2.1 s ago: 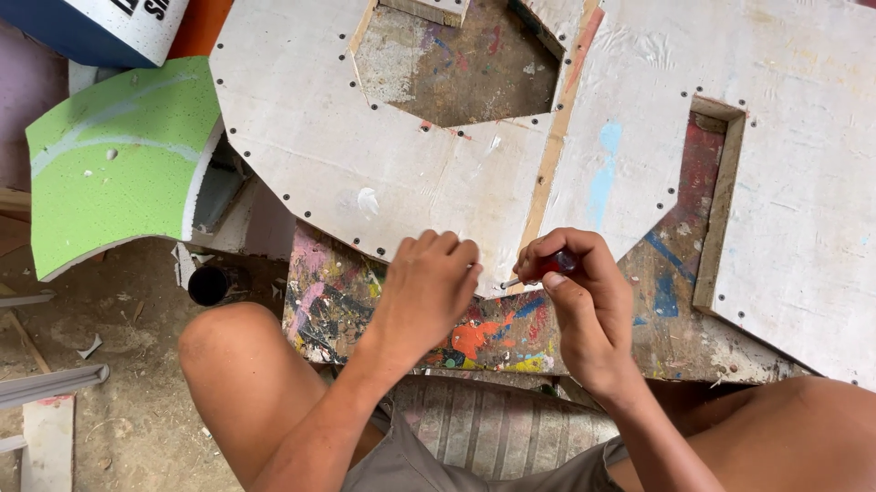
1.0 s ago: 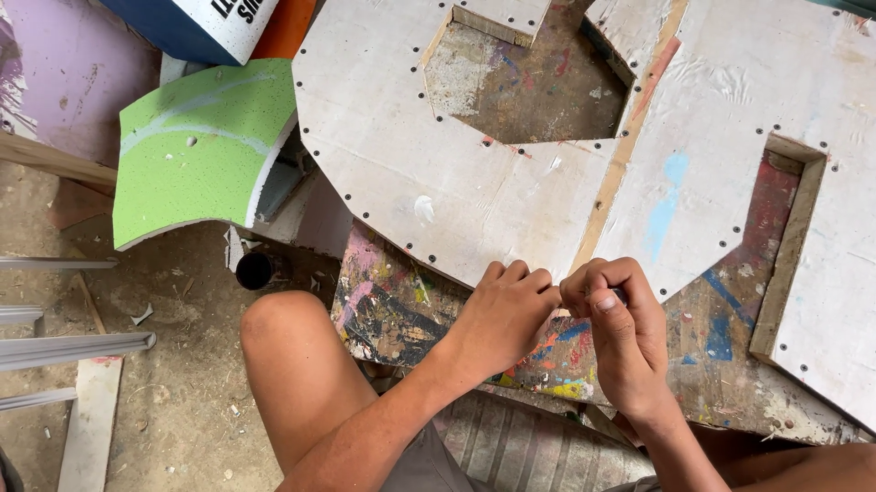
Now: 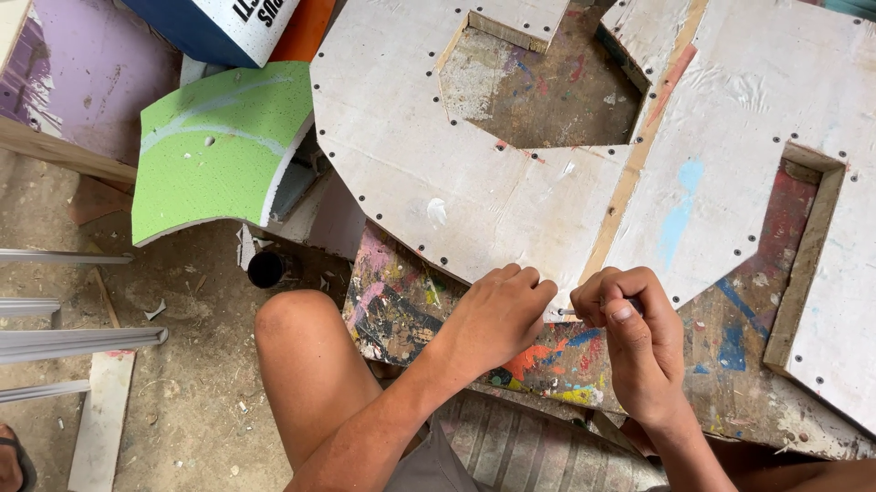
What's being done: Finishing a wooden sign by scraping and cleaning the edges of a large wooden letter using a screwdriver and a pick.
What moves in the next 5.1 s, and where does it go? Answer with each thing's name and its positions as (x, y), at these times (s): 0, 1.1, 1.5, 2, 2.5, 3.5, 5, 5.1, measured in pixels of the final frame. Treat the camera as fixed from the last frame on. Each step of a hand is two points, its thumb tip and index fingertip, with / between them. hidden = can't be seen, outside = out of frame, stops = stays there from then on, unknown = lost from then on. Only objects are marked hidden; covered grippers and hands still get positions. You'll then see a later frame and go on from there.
left hand: (530, 309)/(533, 305) (508, 303)/(523, 311) (512, 300)/(524, 311) (514, 305)/(522, 312) (509, 307)/(524, 313) (528, 311)/(523, 323) (540, 311)/(529, 309) (540, 311)/(529, 307)
right hand: (619, 305)/(608, 319) (615, 308)/(606, 322) (614, 308)/(606, 319) (621, 305)/(611, 316) (621, 304)/(609, 317) (620, 307)/(610, 317) (630, 299)/(622, 306) (630, 300)/(622, 306)

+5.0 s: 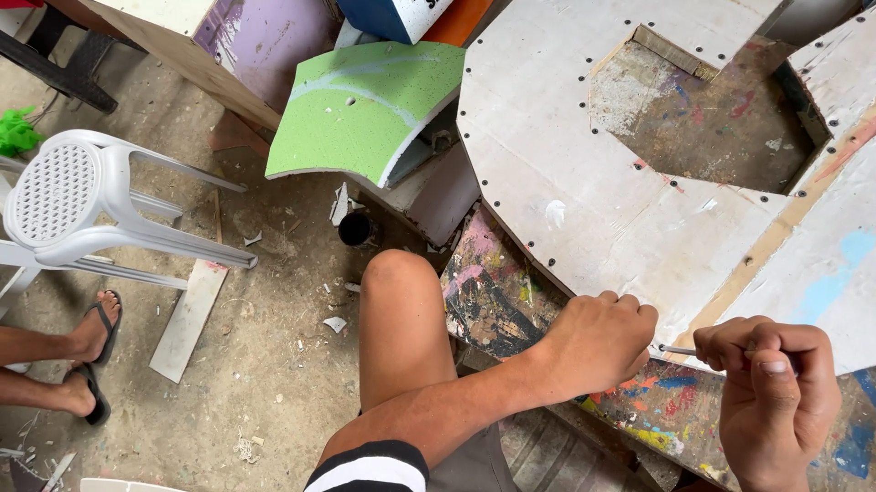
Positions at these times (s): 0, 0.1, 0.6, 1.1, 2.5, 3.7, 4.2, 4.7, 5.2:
left hand: (639, 339)/(627, 333) (638, 339)/(628, 331) (627, 331)/(629, 336) (613, 337)/(620, 338) (616, 333)/(622, 342) (647, 338)/(633, 328) (615, 327)/(625, 339) stops

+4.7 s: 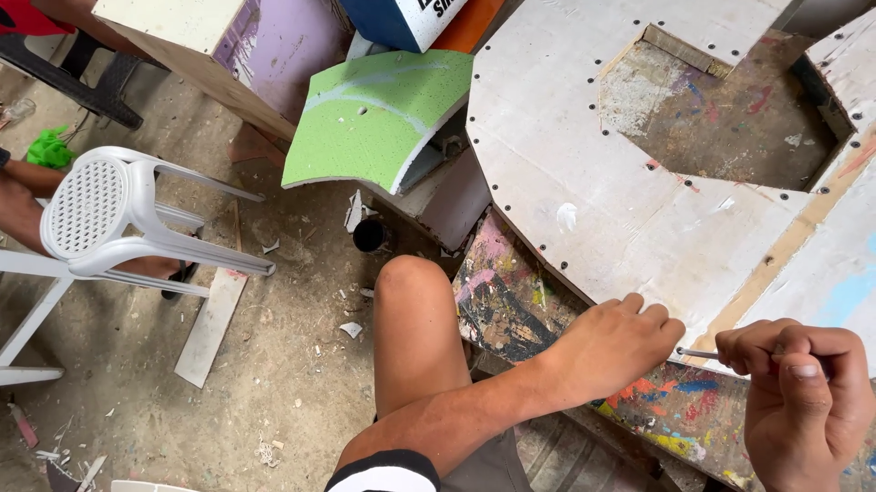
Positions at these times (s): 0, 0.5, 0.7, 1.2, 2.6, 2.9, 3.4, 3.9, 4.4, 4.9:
left hand: (633, 335)/(648, 344) (632, 330)/(644, 339) (638, 329)/(641, 339) (630, 335)/(633, 347) (659, 338)/(632, 352) (682, 355)/(687, 331) (552, 167)/(453, 98) (5, 60)/outside (713, 335)/(749, 308) (673, 360)/(679, 376)
right hand: (798, 354)/(783, 360) (798, 353)/(784, 357) (798, 354)/(784, 359) (800, 355)/(788, 357) (808, 362)/(792, 384) (807, 368)/(797, 388) (808, 366)/(792, 391) (810, 364)/(792, 388) (810, 379)/(794, 395) (806, 371)/(793, 403)

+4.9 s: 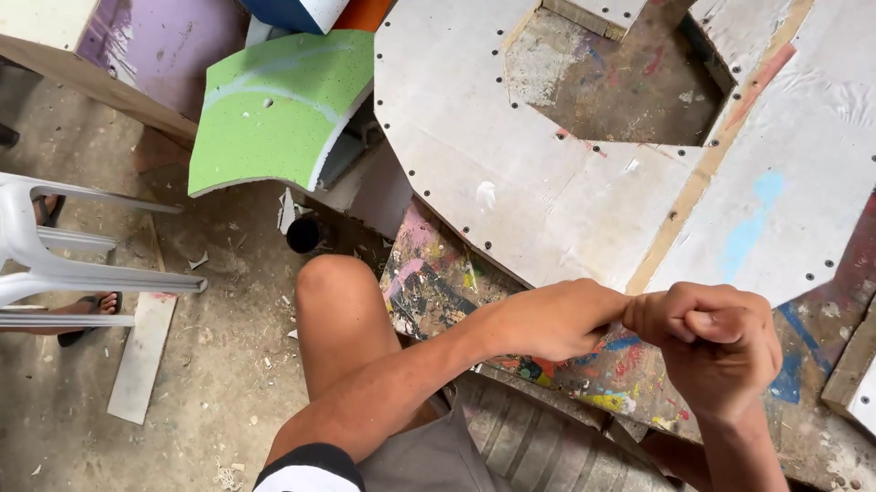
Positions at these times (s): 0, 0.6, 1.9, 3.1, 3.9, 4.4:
red-handled screwdriver: (662, 318) (653, 298) (649, 316) (686, 309) (664, 304) (656, 310)
left hand: (593, 326)/(599, 340) (584, 315)/(614, 330) (655, 337)/(679, 308) (657, 321)/(700, 305) (670, 327)/(646, 291) (661, 331)/(672, 308)
right hand: (698, 323)/(690, 354) (681, 283)/(656, 272) (671, 299)/(702, 293) (677, 296)/(724, 328) (642, 302)/(703, 281) (680, 326)/(667, 283)

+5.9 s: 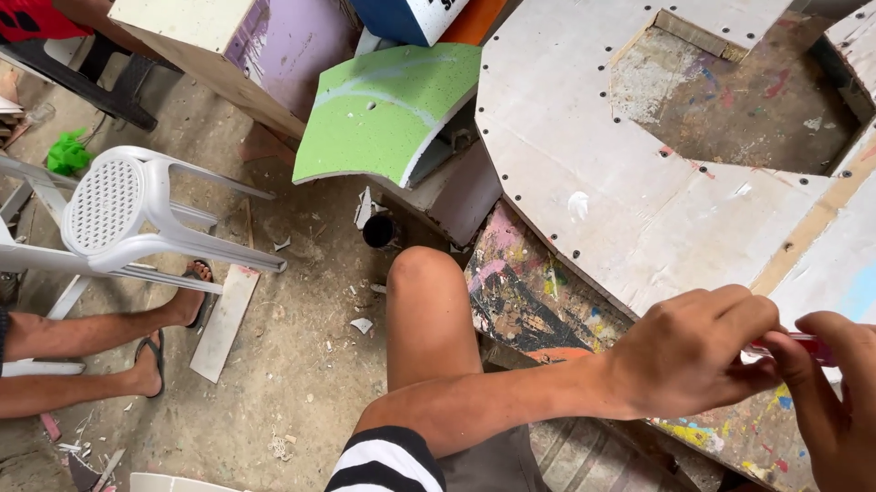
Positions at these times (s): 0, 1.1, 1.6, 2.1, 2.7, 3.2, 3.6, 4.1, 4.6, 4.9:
red-handled screwdriver: (794, 347) (783, 334) (787, 335) (794, 337) (795, 330) (787, 338) (812, 340) (784, 339) (784, 350) (787, 336)
left hand: (793, 362)/(762, 339) (796, 348)/(760, 324) (775, 352)/(815, 329) (793, 355)/(755, 333) (806, 347)/(764, 328) (798, 346)/(844, 331) (816, 351)/(796, 325) (801, 355)/(803, 351) (811, 370)/(824, 329) (780, 349)/(770, 332)
right hand: (776, 344)/(792, 336) (757, 331)/(795, 323) (803, 344)/(813, 326) (779, 325)/(811, 324) (790, 351)/(836, 298) (824, 372)/(800, 330) (800, 337)/(840, 331) (827, 383)/(795, 342) (804, 385)/(796, 347) (811, 394)/(793, 366)

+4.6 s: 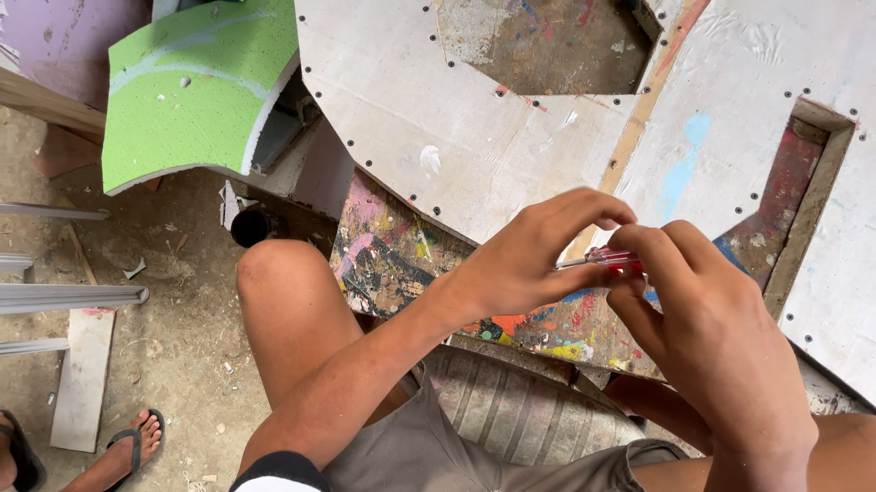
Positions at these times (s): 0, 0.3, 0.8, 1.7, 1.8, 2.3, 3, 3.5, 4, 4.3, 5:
red-handled screwdriver: (609, 260) (609, 247) (618, 258) (608, 254) (595, 243) (615, 254) (614, 248) (615, 250) (614, 253) (607, 245) (632, 246)
left hand: (628, 274)/(634, 233) (605, 260)/(595, 246) (620, 285)/(634, 233) (614, 284)/(599, 258) (605, 274)/(582, 239) (614, 289)/(631, 224) (597, 265)/(628, 232) (600, 268)/(630, 233) (604, 277)/(611, 245) (604, 265)/(574, 252) (587, 261)/(627, 228)
right hand: (630, 286)/(619, 254) (634, 294)/(617, 273) (628, 254)/(637, 242) (627, 267)/(682, 299) (628, 265)/(677, 300) (629, 264)/(658, 261) (610, 264)/(652, 206) (621, 254)/(654, 231) (612, 250)/(641, 229) (607, 249)/(641, 232) (609, 248)/(650, 245)

